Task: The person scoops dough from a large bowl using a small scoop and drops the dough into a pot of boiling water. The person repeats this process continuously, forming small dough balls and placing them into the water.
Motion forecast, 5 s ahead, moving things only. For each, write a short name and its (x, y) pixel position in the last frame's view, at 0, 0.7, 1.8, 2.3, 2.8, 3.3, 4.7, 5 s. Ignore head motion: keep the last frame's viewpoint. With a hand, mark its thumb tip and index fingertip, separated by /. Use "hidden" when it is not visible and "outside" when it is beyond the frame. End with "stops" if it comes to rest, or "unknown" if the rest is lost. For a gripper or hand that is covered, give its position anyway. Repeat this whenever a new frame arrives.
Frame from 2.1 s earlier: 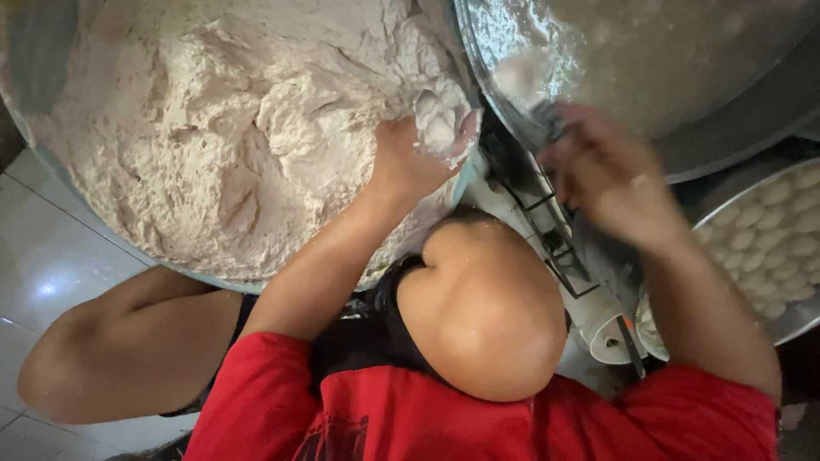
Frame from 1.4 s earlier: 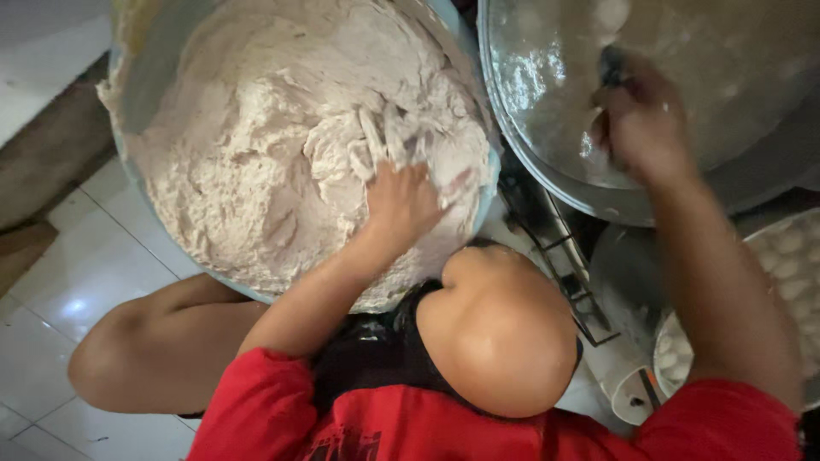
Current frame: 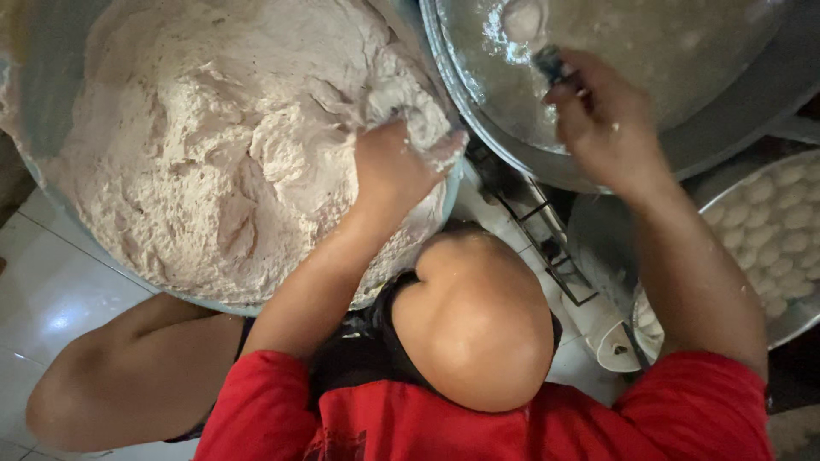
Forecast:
small white scoop with dark handle: (543, 54) (460, 159) (479, 140) (516, 108) (472, 152) (615, 51) outside outside
left hand: (458, 134)/(426, 123) (444, 146)/(431, 138) (453, 149)/(430, 146) (442, 145)/(433, 140) (445, 147)/(425, 146) (444, 183)/(418, 173) (376, 188)/(343, 181) (373, 185)/(339, 178)
right hand: (557, 96)/(551, 61) (491, 187)/(475, 156) (506, 172)/(496, 133) (537, 142)/(529, 112) (496, 177)/(482, 147) (610, 85)/(632, 35) outside outside

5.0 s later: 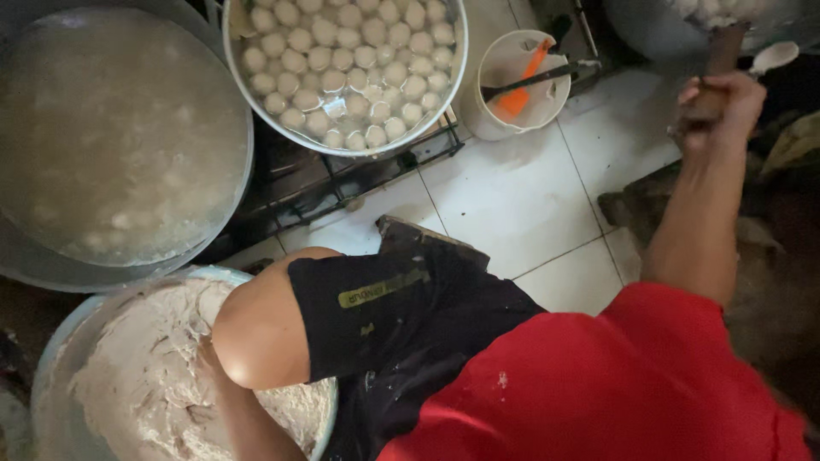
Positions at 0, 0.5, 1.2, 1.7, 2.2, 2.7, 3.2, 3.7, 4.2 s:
small white scoop with dark handle: (756, 69) (747, 29) hidden hidden hidden (58, 289) (146, 151) (155, 114) (97, 179)
large wooden-handled ladle: (724, 54) (717, 33) hidden hidden hidden hidden hidden hidden hidden
left hand: (235, 323)/(219, 348) (228, 330)/(207, 358) (106, 413)/(100, 424) (23, 363)/(26, 371) (204, 345)/(203, 348) outside outside (83, 384)/(88, 382) (153, 293)/(144, 294)
right hand: (720, 69)/(717, 78) (687, 63)/(699, 49) (285, 138)/(272, 114) (204, 278)/(168, 262) outside (91, 283)/(66, 265) (166, 158)/(156, 140) (181, 117)/(159, 93) (136, 188)/(105, 174)

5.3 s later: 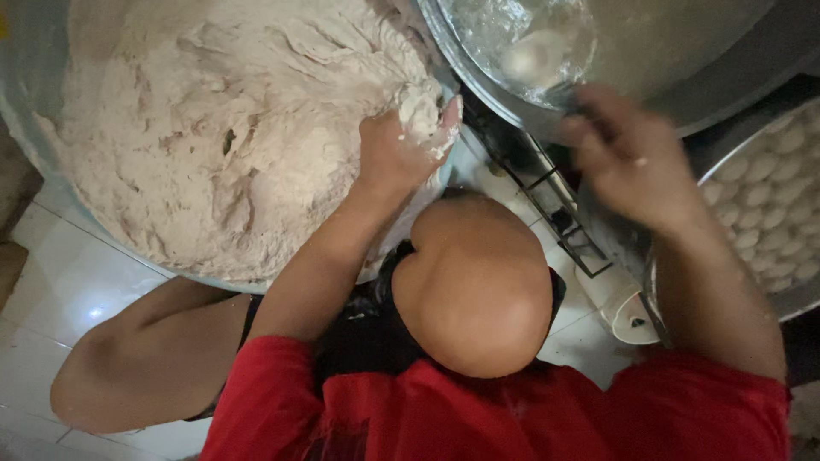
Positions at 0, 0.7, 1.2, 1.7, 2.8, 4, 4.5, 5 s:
small white scoop with dark handle: (561, 90) (568, 92) (479, 132) (582, 49) (475, 123) (544, 44) (468, 109) (513, 55)
left hand: (455, 108)/(440, 110) (464, 119)/(441, 118) (463, 128)/(452, 112) (425, 91)/(373, 93) (449, 111)/(425, 101) (453, 120)/(433, 123) (443, 110)/(429, 100) (452, 115)/(429, 111)
right hand: (574, 130)/(572, 89) (577, 130)/(585, 80) (503, 167)/(494, 126) (584, 85)/(584, 42) (503, 151)/(489, 118) (559, 90)/(557, 44) (493, 143)/(486, 96) (528, 98)/(521, 45)

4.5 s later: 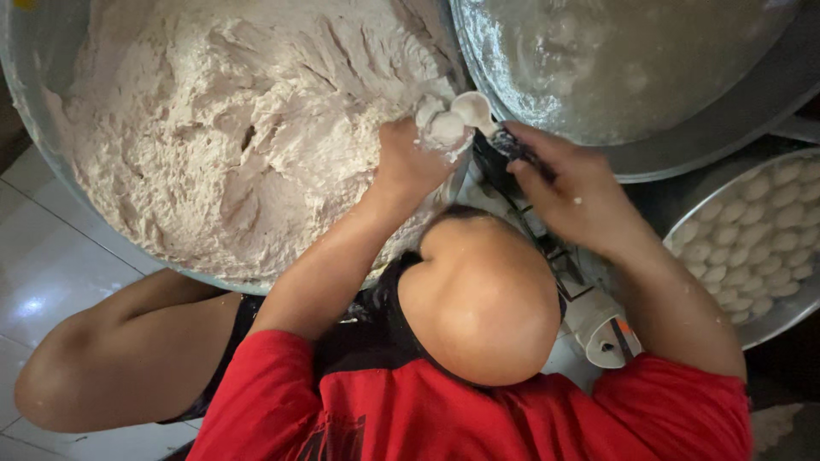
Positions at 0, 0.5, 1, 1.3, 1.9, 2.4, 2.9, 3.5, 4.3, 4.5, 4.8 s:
small white scoop with dark handle: (496, 133) (540, 87) (490, 123) (475, 140) (584, 44) (487, 109) (478, 114) (480, 98) (520, 27) (535, 22) (451, 124)
left hand: (468, 131)/(454, 120) (477, 137)/(453, 130) (463, 122)/(448, 116) (454, 131)/(435, 117) (422, 131)/(403, 114) (438, 108)/(428, 96) (443, 111)/(425, 99) (440, 100)/(427, 95) (446, 126)/(442, 121) (433, 115)/(431, 105) (435, 113)/(424, 101)
right hand: (517, 167)/(514, 123) (551, 129)/(548, 79) (514, 155)/(512, 109) (503, 163)/(484, 134) (594, 69)/(610, 51) (506, 136)/(502, 105) (505, 133)/(492, 99) (507, 126)/(500, 83) (532, 60)/(529, 0) (534, 64)/(533, 14) (469, 152)/(461, 103)

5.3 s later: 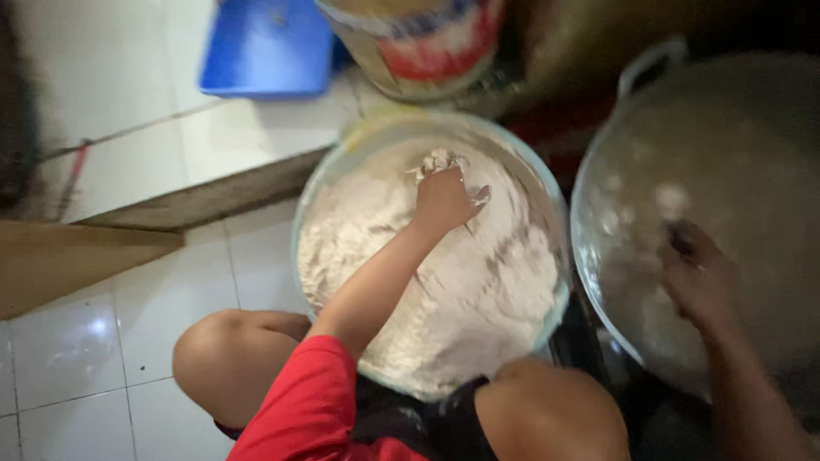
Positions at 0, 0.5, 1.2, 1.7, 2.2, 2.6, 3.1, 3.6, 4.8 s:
small white scoop with dark handle: (676, 230) (724, 208) (603, 278) (556, 260) (371, 241) (388, 258) (395, 262) (577, 176) (582, 252)
left hand: (489, 197)/(461, 188) (500, 282)/(476, 249) (522, 295)/(498, 270) (498, 306)/(474, 281) (447, 326)/(438, 280) (445, 325)/(438, 292) (446, 327)/(437, 293) (449, 354)/(438, 322) (552, 244)/(544, 235)
right hand: (668, 251)/(675, 233) (717, 236)/(736, 229) (595, 298)/(607, 270) (556, 298)/(566, 255) (390, 271)/(383, 240) (410, 280)/(402, 255) (414, 282)/(407, 255) (586, 218)/(596, 193) (590, 277)/(590, 252)

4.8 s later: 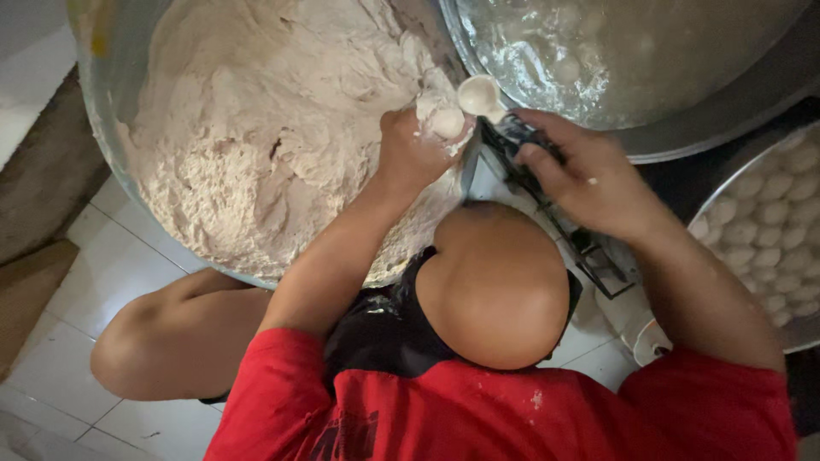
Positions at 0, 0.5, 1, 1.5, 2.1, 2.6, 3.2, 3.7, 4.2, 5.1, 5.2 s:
small white scoop with dark handle: (505, 122) (563, 117) (487, 137) (530, 154) (640, 165) (648, 180) (657, 190) (712, 133) (643, 44) (490, 85) (476, 94)
left hand: (470, 123)/(456, 116) (477, 114)/(444, 117) (468, 136)/(452, 125) (413, 127)/(386, 105) (400, 140)/(384, 122) (383, 134)/(373, 111) (382, 120)/(368, 83) (377, 108)/(345, 90) (415, 106)/(375, 106) (463, 88)/(445, 77) (462, 89)/(446, 81)
right hand: (523, 151)/(514, 117) (574, 156)/(573, 112) (505, 166)/(499, 125) (550, 175)/(536, 136) (636, 196)/(652, 148) (642, 216)/(663, 176) (643, 221)/(674, 186) (693, 147)/(715, 128) (659, 65)/(675, 45) (509, 118)/(504, 75) (500, 126)/(490, 90)

